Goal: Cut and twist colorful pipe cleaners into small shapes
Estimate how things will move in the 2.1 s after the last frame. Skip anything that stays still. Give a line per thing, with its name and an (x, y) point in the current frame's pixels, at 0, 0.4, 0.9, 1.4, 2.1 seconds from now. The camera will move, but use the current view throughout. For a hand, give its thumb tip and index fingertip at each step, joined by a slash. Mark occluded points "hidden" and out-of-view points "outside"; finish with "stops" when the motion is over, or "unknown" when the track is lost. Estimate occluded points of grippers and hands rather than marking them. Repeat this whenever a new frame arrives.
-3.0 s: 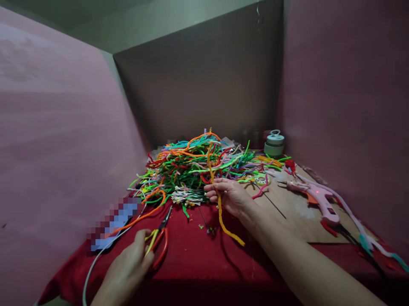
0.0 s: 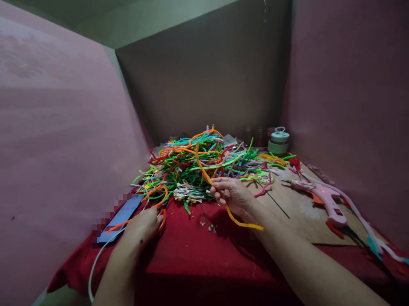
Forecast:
yellow-orange pipe cleaner: (220, 195) (211, 197) (190, 186) (185, 187) (184, 187)
left hand: (161, 216)/(159, 219) (203, 182)/(206, 180) (166, 156)/(172, 154) (153, 161)/(155, 161) (139, 161)/(146, 161)
right hand: (214, 186)/(212, 181) (207, 194)/(207, 188) (201, 196)/(199, 204) (204, 195)/(202, 203) (217, 196)/(214, 196)

